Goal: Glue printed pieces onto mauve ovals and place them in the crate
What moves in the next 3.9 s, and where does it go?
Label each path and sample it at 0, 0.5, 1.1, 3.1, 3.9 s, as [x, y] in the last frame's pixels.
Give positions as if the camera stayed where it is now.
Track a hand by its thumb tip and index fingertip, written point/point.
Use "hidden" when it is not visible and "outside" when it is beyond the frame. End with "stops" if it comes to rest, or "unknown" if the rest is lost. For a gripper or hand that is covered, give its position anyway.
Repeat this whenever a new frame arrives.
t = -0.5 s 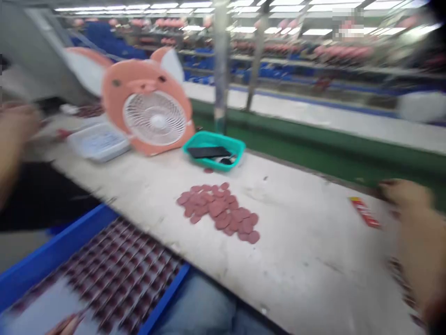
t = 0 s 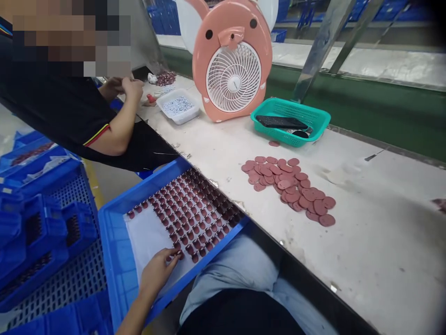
translucent glue bottle: [346, 172] [346, 172] [342, 169] outside outside
left hand: [178, 253]/[181, 253] [180, 252]/[181, 252] [255, 195]/[254, 185] [283, 273]/[278, 252] [282, 275]/[279, 254]

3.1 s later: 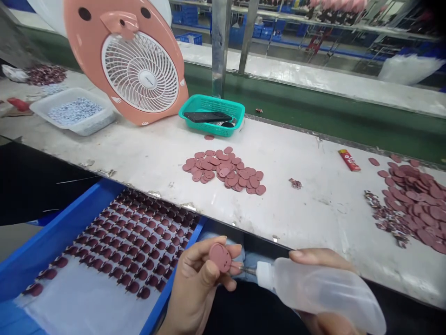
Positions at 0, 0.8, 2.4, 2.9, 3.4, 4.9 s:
translucent glue bottle: [321, 292] [313, 294] [308, 269] [279, 144] [272, 158] [272, 158]
mauve oval: [220, 257] [221, 259] [222, 254] [219, 250] [216, 248] [232, 261]
small printed piece: [295, 183] [295, 183] [295, 183] [294, 182] [292, 182] [240, 257]
right hand: [331, 321]/[297, 258] [315, 315]/[293, 258] [303, 287]/[290, 245] [266, 149]/[266, 144] [297, 184]/[296, 182] [242, 269]/[242, 265]

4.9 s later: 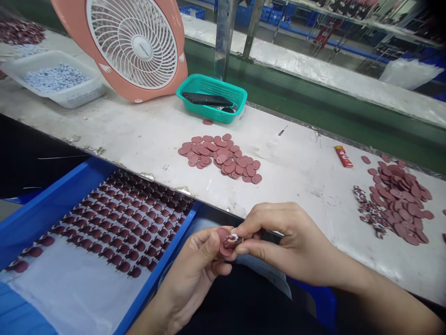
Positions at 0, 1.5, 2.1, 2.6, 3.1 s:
small printed piece: [233, 239] [222, 260] [220, 254] stops
left hand: [222, 232]/[230, 238] [226, 242]/[234, 240] [217, 239]/[227, 245] [221, 238]/[227, 240] [217, 237]/[225, 238]
right hand: [235, 248]/[235, 244] [241, 262]/[229, 259] [237, 268]/[218, 241] [230, 255]/[226, 256] [225, 252]/[223, 256]

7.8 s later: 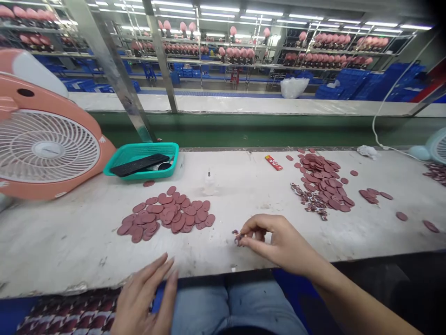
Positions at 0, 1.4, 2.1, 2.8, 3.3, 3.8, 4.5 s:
translucent glue bottle: [208, 187] [198, 277] [207, 272] [212, 308] outside outside outside
mauve oval: hidden [187, 303] outside outside outside stops
small printed piece: [238, 238] [249, 237] stops
right hand: [241, 241]/[242, 241] [181, 309]/[193, 274] [209, 270]/[214, 246] unknown

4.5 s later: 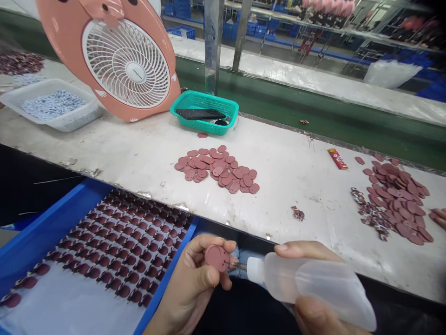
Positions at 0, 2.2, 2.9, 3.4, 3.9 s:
translucent glue bottle: [314, 285] [281, 158] stops
mauve oval: [217, 258] hidden [237, 260] [235, 256] [232, 256]
small printed piece: [298, 213] [293, 215] [246, 256] [244, 254] [240, 259]
right hand: [308, 308]/[286, 252] [294, 216]/[289, 215] [248, 268]/[248, 260] [247, 265]/[249, 265] [244, 265]/[245, 265]

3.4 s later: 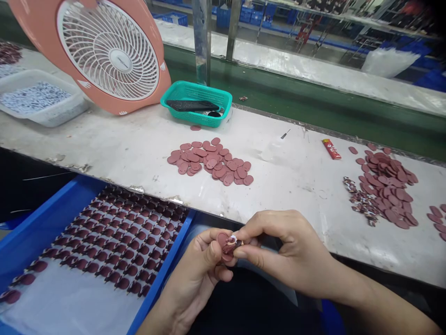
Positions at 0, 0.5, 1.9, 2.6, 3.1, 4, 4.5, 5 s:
mauve oval: [225, 245] [222, 245] [218, 246] [217, 245] [216, 246] [195, 204] [99, 239] [32, 283]
small printed piece: [233, 242] [229, 247] [222, 247] [220, 242] [217, 244] [188, 217] [94, 248] [29, 288]
left hand: [221, 241]/[229, 241] [220, 242]/[226, 240] [210, 241]/[223, 237] [211, 236]/[218, 233] [209, 239]/[215, 235] [200, 222]/[191, 217] [84, 246]/[92, 243] [41, 277]/[31, 279]
right hand: [236, 252]/[238, 252] [233, 252]/[234, 253] [225, 253]/[224, 256] [222, 246]/[223, 250] [221, 249]/[221, 254] [202, 223]/[193, 216] [186, 252]/[172, 251] [220, 228]/[214, 224]

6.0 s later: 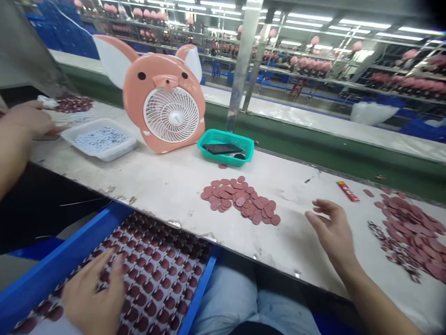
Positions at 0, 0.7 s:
translucent glue bottle: [297, 192] [301, 230]
left hand: [119, 258]/[112, 247] [255, 238]/[245, 238]
right hand: [307, 210]/[317, 200] [280, 237]/[282, 226]

